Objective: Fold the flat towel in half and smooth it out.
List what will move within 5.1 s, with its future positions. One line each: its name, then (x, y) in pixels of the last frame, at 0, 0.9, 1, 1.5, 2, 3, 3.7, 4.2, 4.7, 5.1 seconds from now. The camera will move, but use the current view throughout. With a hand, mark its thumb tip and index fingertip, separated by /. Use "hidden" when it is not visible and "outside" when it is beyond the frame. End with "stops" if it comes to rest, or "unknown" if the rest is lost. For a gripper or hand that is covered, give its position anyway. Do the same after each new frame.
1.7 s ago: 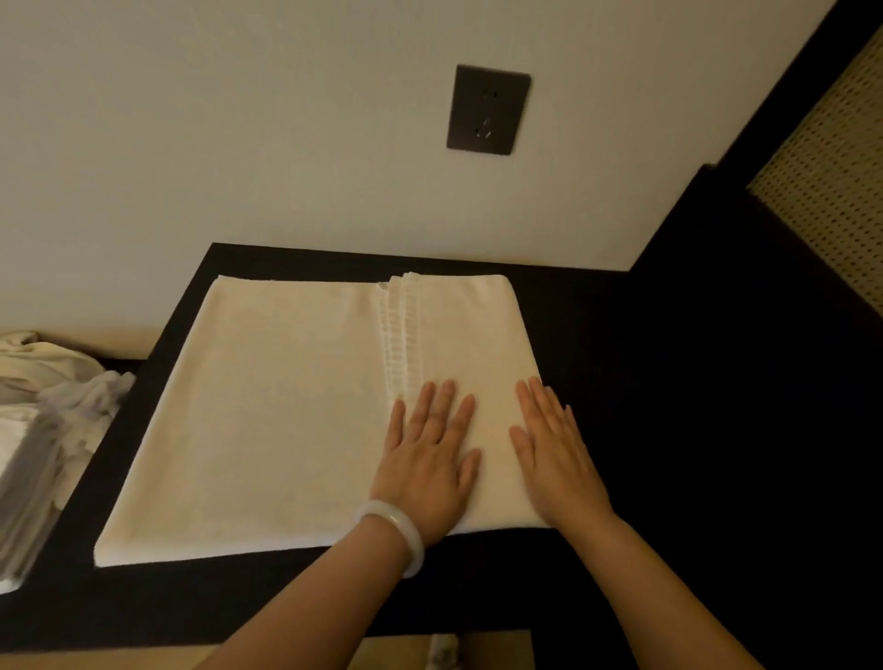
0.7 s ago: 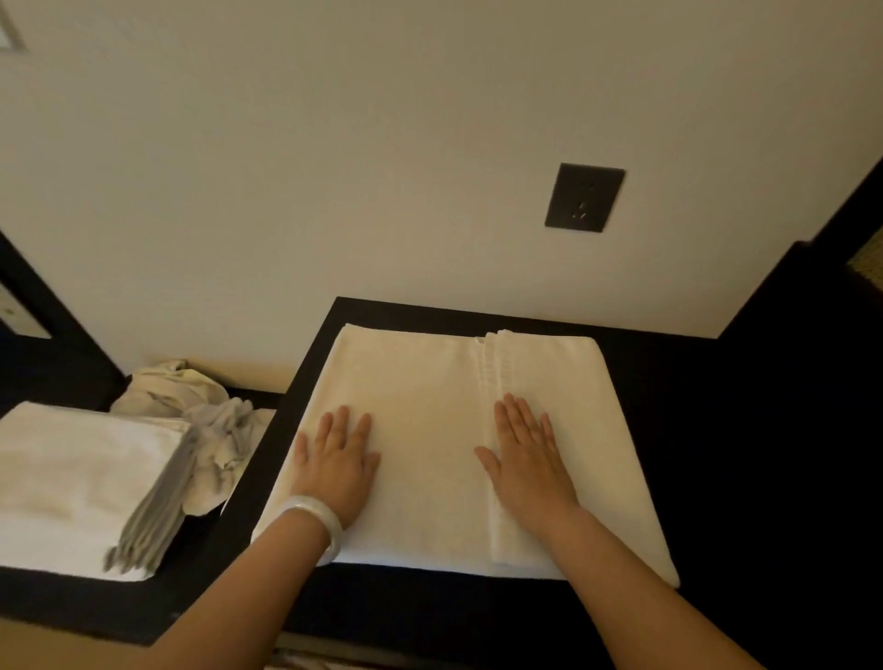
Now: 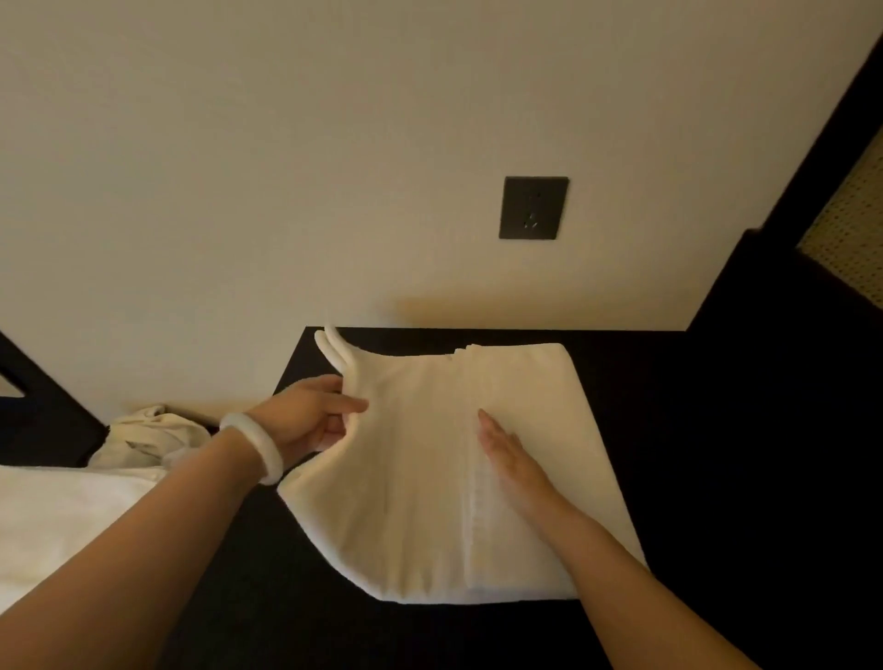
large white folded towel: (462, 472) (488, 466) (479, 484) (479, 487) (480, 463) (473, 470) stops
left hand: (368, 409)/(374, 393) (523, 463)/(497, 414) (523, 487)/(482, 440) (388, 432)/(370, 410) (370, 381)/(366, 393) (529, 436)/(522, 395) (590, 472)/(602, 433) (588, 470)/(594, 425) (577, 510)/(563, 447) (411, 446)/(395, 403)
right hand: (478, 432)/(478, 414) (539, 427)/(525, 412) (505, 425)/(487, 409) (568, 413)/(578, 403) (585, 387)/(586, 390) (586, 385)/(588, 408) (612, 468)/(619, 493) (600, 459)/(613, 421) (540, 426)/(538, 394) (523, 434)/(540, 394)

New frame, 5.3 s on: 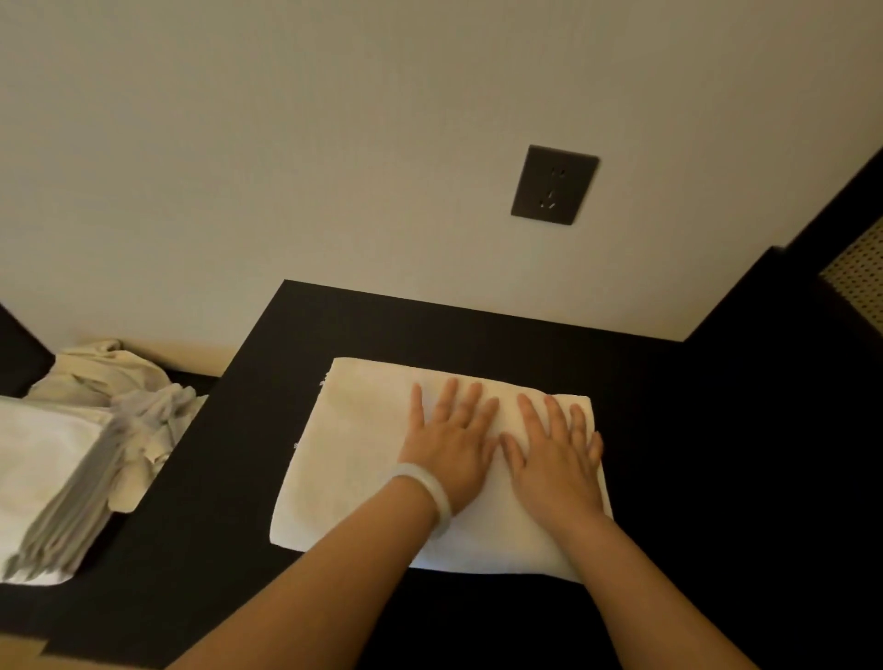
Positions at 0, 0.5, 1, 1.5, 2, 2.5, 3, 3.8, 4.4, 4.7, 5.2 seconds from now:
large white folded towel: (448, 467) (448, 467) (448, 467) (448, 467) (448, 467) (448, 467) (448, 467) (439, 466) (79, 494) outside outside
left hand: (494, 435)/(494, 391) (389, 390)/(384, 358) (293, 496)/(291, 480) (287, 492)/(293, 512) (412, 489)/(404, 423) (419, 457)/(413, 406) (418, 410)/(409, 365) (307, 423)/(303, 431) outside outside outside
right hand: (507, 431)/(528, 392) (458, 406)/(466, 362) (312, 407)/(333, 363) (319, 410)/(333, 366) (399, 395)/(404, 361) (560, 444)/(576, 398) (525, 413)/(548, 383) (545, 428)/(546, 437) (188, 395)/(214, 393) (2, 438)/(31, 428) (38, 415)/(48, 418)

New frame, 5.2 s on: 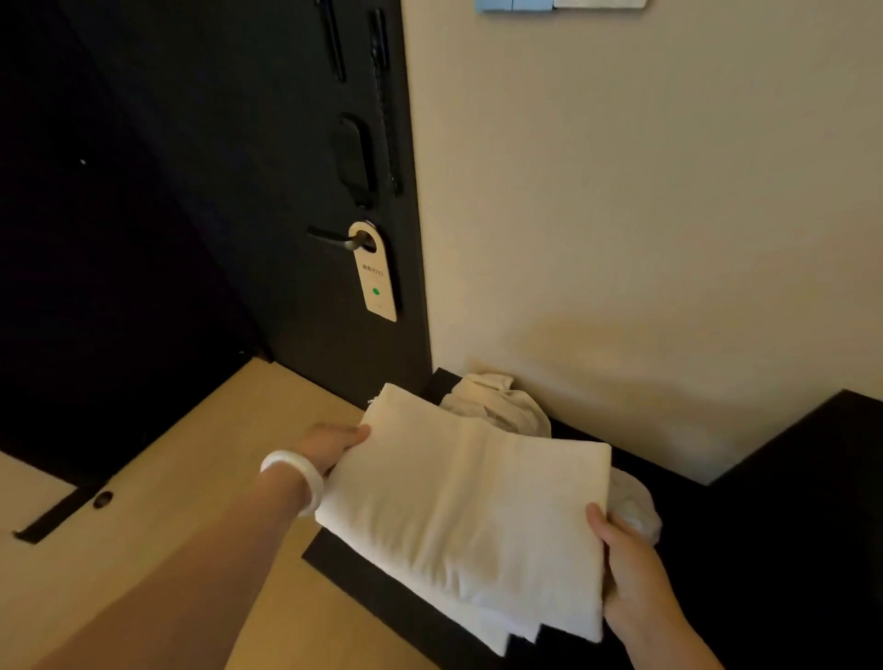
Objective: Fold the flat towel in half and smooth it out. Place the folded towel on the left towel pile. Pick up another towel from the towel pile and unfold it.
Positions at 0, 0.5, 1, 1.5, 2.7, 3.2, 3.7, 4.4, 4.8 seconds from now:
bundle of crumpled white towels: (508, 412) (508, 412) (508, 412) (508, 412) (508, 412) (534, 446) (562, 446) outside outside
left hand: (369, 429)/(369, 438) (370, 425)/(367, 428) (411, 479)/(421, 425) (424, 512)/(432, 458) (517, 428)/(504, 380) (501, 431)/(496, 384) (552, 426)/(543, 396) outside outside
right hand: (582, 505)/(575, 504) (556, 517)/(559, 511) (487, 511)/(520, 468) (478, 532)/(511, 488) (554, 471)/(596, 463) (582, 430)/(598, 426) (578, 424)/(593, 422) outside outside

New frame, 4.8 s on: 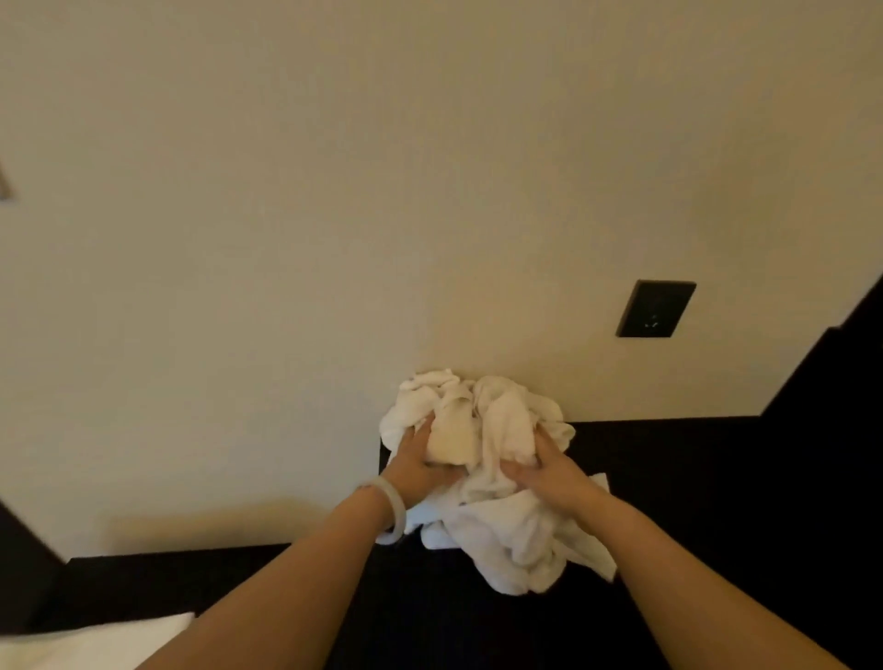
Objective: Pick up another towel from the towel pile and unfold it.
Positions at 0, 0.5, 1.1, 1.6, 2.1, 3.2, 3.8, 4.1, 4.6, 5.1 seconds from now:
bundle of crumpled white towels: (486, 470) (490, 469) (513, 473) stops
small white hand towel: hidden (538, 512) (578, 508) (706, 356) (689, 380) (718, 409) (724, 428) (739, 471) (758, 462) (765, 505)
left hand: (475, 472)/(436, 413) (510, 459)/(472, 419) (561, 407)/(587, 400) (693, 186)/(708, 182) (616, 243)/(637, 239) (705, 309)/(700, 318) (648, 344)/(633, 339) (719, 359)/(710, 338) (746, 347)/(734, 353) (717, 416)/(705, 399)
right hand: (496, 459)/(517, 416) (575, 500)/(574, 504) (583, 429)/(566, 411) (743, 235)/(779, 230) (776, 329)/(798, 328) (768, 344)/(810, 332) (821, 313)/(823, 329) (733, 353)/(716, 366) (761, 334)/(760, 318) (762, 418)/(764, 400)

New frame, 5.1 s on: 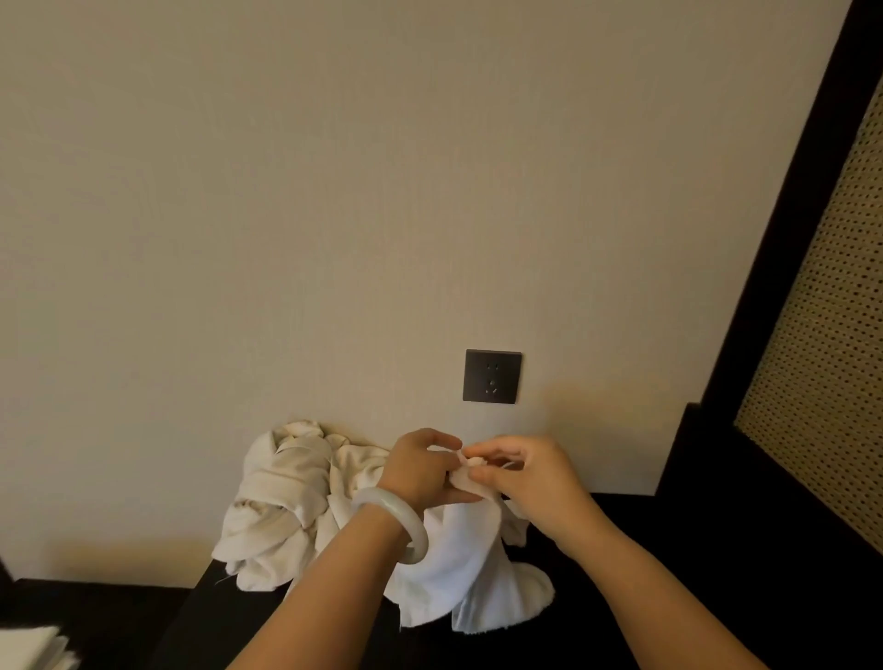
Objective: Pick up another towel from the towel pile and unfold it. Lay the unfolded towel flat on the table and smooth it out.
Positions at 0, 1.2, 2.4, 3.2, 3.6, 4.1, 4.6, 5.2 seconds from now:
small white hand towel: (466, 555) (515, 591) (498, 442) (509, 571) (516, 614) outside (527, 664) (518, 643)
left hand: (462, 470)/(462, 455) (377, 558)/(372, 589) (349, 305)/(366, 300) (385, 651)/(389, 652) outside outside outside/(456, 592) (472, 665)/(454, 586)
right hand: (462, 469)/(457, 452) (643, 571)/(643, 555) (689, 345)/(686, 333) outside/(670, 654) outside outside/(552, 635) (423, 516)/(442, 522) (431, 501)/(429, 498)

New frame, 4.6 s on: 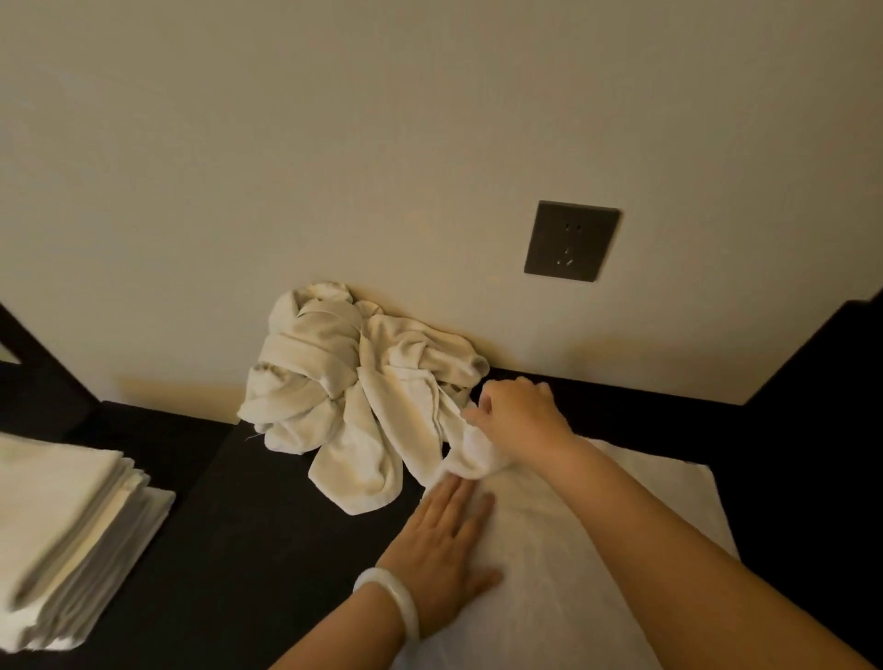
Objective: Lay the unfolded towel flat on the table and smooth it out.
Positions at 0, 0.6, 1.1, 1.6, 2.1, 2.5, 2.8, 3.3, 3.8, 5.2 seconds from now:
small white hand towel: (566, 566) (559, 547) (563, 559) (563, 559) (559, 567) (552, 571) (552, 568) (555, 558) stops
left hand: (506, 564)/(493, 483) (505, 560)/(491, 479) (498, 505)/(487, 438) (512, 483)/(504, 424) (514, 479)/(507, 418) (512, 463)/(505, 406) (513, 463)/(504, 408) (514, 464)/(502, 410) (544, 490)/(543, 431) (484, 595)/(490, 515)
right hand: (462, 402)/(483, 409) (473, 385)/(471, 382) (553, 459)/(567, 421) (609, 479)/(633, 440) (694, 481)/(699, 472) (686, 478)/(693, 472) (678, 476)/(692, 468) (677, 464)/(698, 433) (610, 487)/(632, 441) (656, 594)/(678, 534)

